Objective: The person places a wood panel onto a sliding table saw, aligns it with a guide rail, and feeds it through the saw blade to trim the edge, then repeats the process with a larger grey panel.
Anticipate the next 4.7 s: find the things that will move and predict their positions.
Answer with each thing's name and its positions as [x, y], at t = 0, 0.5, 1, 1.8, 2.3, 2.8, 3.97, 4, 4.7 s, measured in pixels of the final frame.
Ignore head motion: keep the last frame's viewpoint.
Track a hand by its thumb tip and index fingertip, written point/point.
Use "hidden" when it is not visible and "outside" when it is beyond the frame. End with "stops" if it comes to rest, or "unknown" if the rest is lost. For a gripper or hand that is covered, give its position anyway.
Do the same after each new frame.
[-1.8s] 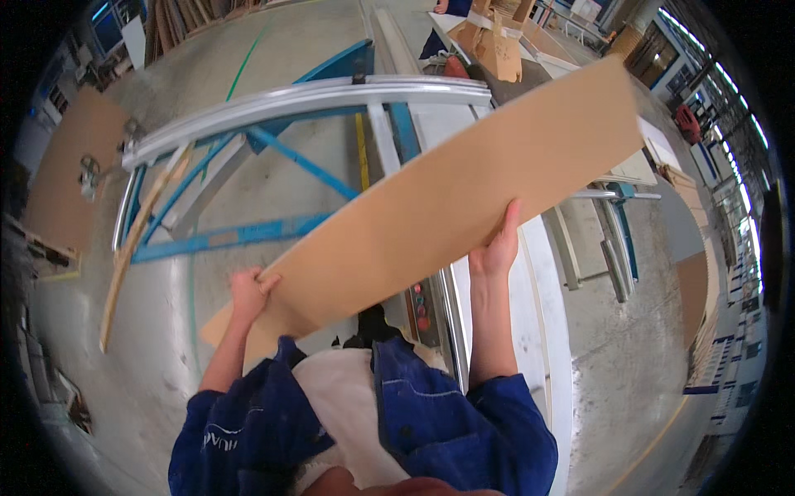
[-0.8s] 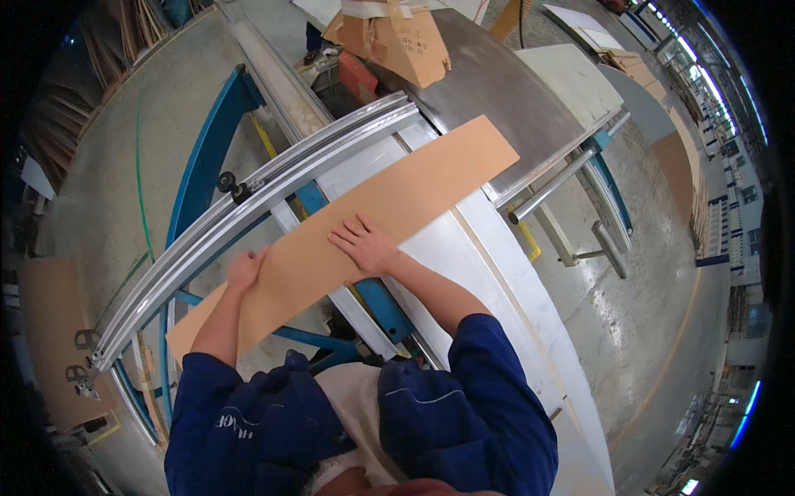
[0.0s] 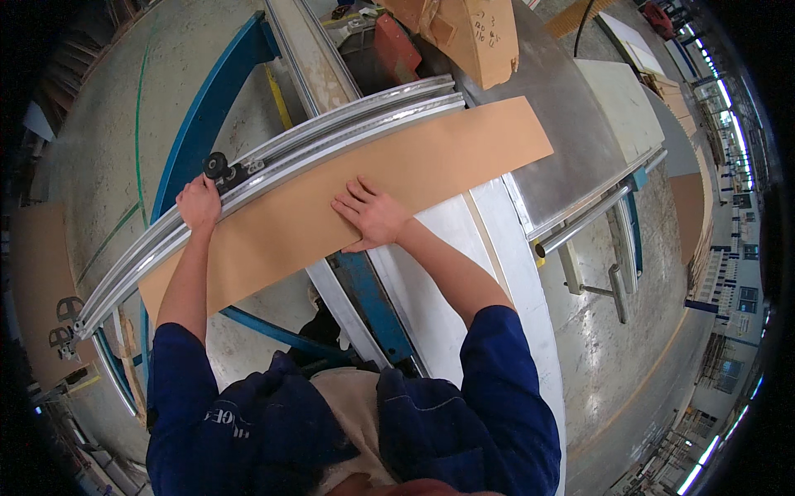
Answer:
brown wood panel: [335, 202] [334, 192] [311, 181] [302, 191] [298, 208] [333, 192] [371, 170] [372, 170] [342, 174]
sliding saw table with aluminium guide rail: [416, 229] [411, 222] [400, 204] [410, 200] [411, 215] [413, 228] [407, 211] [408, 210] [399, 201]
left hand: [208, 176]/[204, 180] [209, 166]/[206, 174] [213, 153]/[208, 159] [219, 157]/[213, 162] [236, 289]/[237, 253] [260, 262]/[270, 236] [198, 167]/[195, 178] stops
right hand: [347, 249]/[336, 201] [346, 231]/[336, 192] [339, 212]/[328, 176] [345, 217]/[330, 178] [345, 223]/[332, 186] [321, 247]/[305, 201] [366, 214]/[359, 165] [366, 214]/[359, 165] [362, 206]/[353, 159]

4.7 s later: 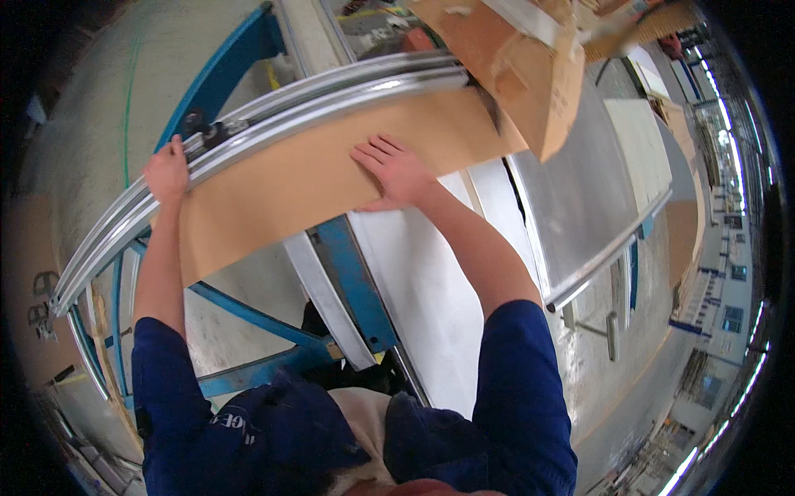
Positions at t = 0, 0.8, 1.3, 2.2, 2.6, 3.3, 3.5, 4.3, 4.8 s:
brown wood panel: [342, 167] [305, 156] [313, 206] [393, 180] [409, 183] [410, 171] [410, 169] [362, 163] [357, 164]
sliding saw table with aluminium guide rail: [404, 208] [410, 187] [419, 245] [414, 240] [414, 239] [413, 231] [413, 222] [406, 209] [411, 215]
left hand: [177, 136]/[175, 149] [183, 115]/[184, 127] [195, 182]/[182, 175] [273, 270]/[256, 241] [301, 234]/[287, 185] [328, 138]/[307, 90] [332, 134]/[310, 88] [325, 120]/[303, 82] [334, 116]/[304, 79]
right hand: [360, 207]/[356, 151] [370, 186]/[365, 127] [381, 239]/[375, 181] [350, 206]/[364, 161] [393, 199]/[398, 161] [393, 187]/[396, 158] [392, 181]/[396, 152] [386, 165]/[387, 138] [393, 170]/[391, 138]

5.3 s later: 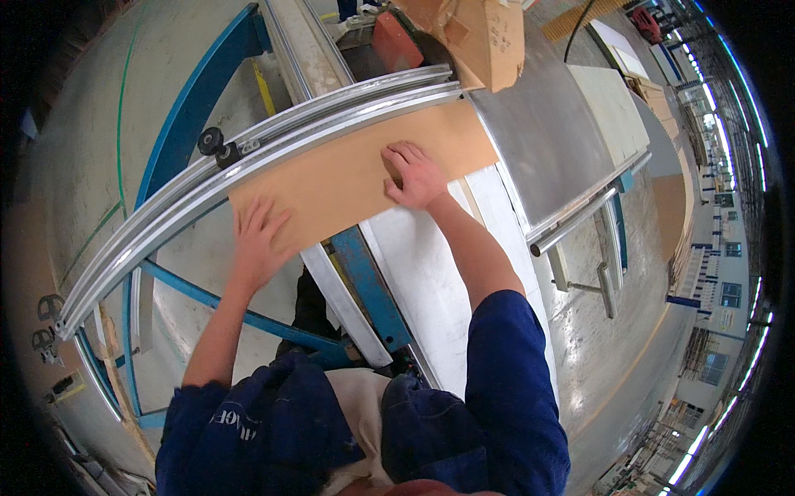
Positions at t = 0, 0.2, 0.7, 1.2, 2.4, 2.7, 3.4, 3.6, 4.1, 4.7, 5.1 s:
brown wood panel: [360, 176] [368, 181] [453, 146] [455, 146] [409, 141] [397, 137] [417, 215] [421, 218] [507, 204] [490, 94] hidden
sliding saw table with aluminium guide rail: [410, 217] [411, 226] [404, 223] [402, 225] [386, 201] [381, 194] [388, 198] stops
left hand: [293, 247]/[286, 212] [297, 263]/[288, 229] [405, 210]/[398, 176] [371, 133]/[345, 92] unknown
right hand: [389, 181]/[387, 151] [390, 183]/[389, 156] [405, 176]/[409, 147] [408, 176]/[410, 147] [389, 160]/[390, 137] [386, 156]/[385, 132] [384, 278]/[397, 229] [367, 280]/[382, 240] [499, 264]/[497, 242] [505, 123]/[501, 114] [517, 118]/[521, 109]

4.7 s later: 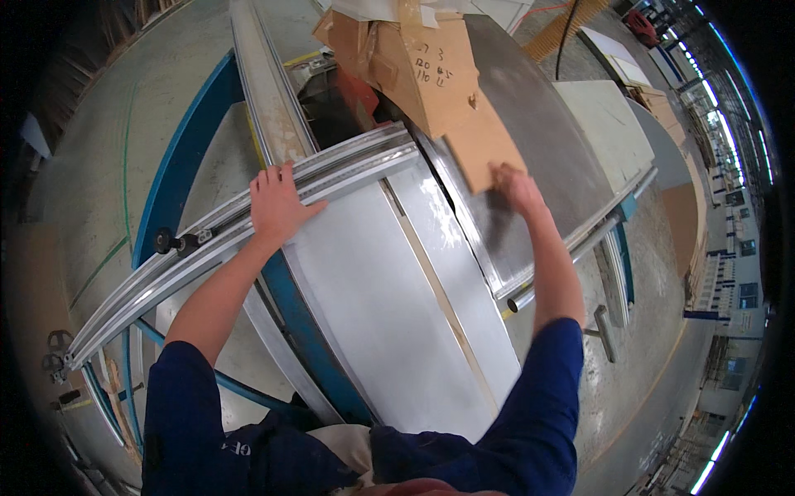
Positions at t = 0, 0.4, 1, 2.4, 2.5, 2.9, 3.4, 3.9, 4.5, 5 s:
sliding saw table with aluminium guide rail: [358, 279] [358, 283] [405, 311] stops
left hand: [316, 203]/[283, 167] [316, 201]/[282, 162] [327, 284]/[318, 256] outside/[436, 493] outside/[434, 480] [323, 464]/[307, 445] [145, 431]/[143, 423] [132, 462]/[126, 453] [133, 450]/[124, 445] [161, 472]/[148, 461]
right hand: [499, 179]/[494, 167] [509, 181]/[515, 167] outside outside outside outside outside [274, 473]/[266, 457] [249, 472]/[251, 459] [187, 474]/[183, 453]

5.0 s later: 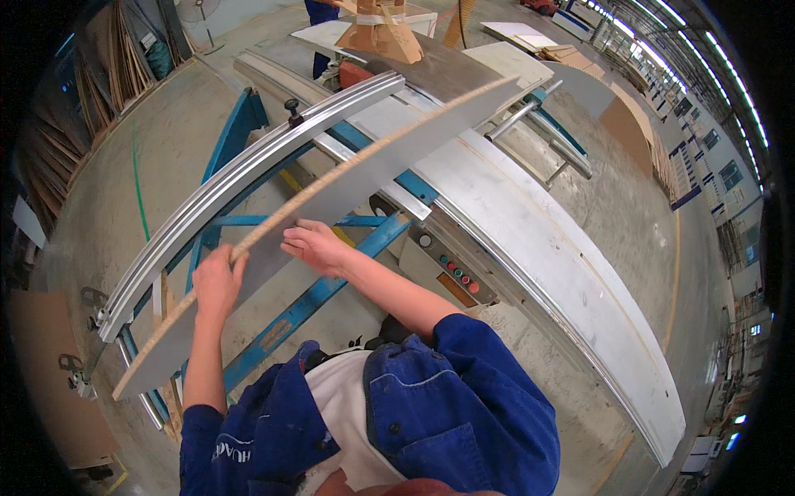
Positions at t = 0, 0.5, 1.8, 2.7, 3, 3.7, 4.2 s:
long grey panel: [311, 217] [366, 128] [338, 115] [365, 92] [362, 95] [320, 96] [295, 121]
sliding saw table with aluminium guide rail: [416, 143] [416, 143] [416, 143] [403, 154] [399, 149] [385, 128] [380, 125]
left hand: [248, 259]/[232, 256] [235, 206]/[216, 222] [287, 255]/[287, 212] [347, 205]/[351, 210] [364, 186]/[356, 192] [348, 160]/[342, 173] [351, 157]/[344, 174]
right hand: [290, 230]/[285, 227] [380, 197]/[382, 175] [358, 192]/[344, 160] [379, 167]/[362, 142] [376, 165]/[359, 142] [355, 148]/[339, 127] [355, 145]/[339, 124]

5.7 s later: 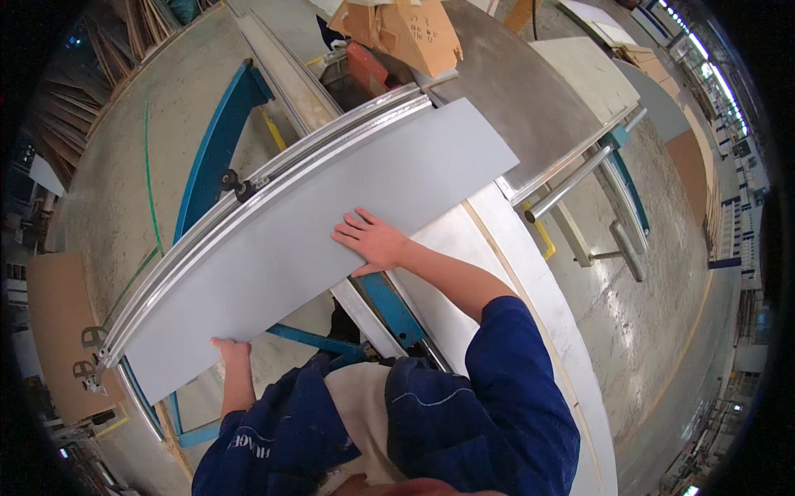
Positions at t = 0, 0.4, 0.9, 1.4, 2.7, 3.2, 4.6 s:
long grey panel: [311, 236] [323, 229] [326, 220] [331, 217] [282, 225] [310, 229] [337, 233]
sliding saw table with aluminium guide rail: [407, 239] [407, 239] [410, 221] [409, 215] [393, 184] [417, 210] [420, 241]
left hand: [210, 337]/[222, 319] [224, 327]/[236, 313] [338, 281]/[331, 282] [339, 275]/[336, 278] [336, 246]/[339, 260] [353, 271]/[349, 278] [235, 325]/[247, 315]
right hand: [356, 272]/[337, 232] [370, 263]/[349, 216] [371, 259]/[355, 217] [369, 248]/[353, 210] [364, 218]/[355, 186] [387, 235]/[380, 209] [383, 239]/[377, 204]

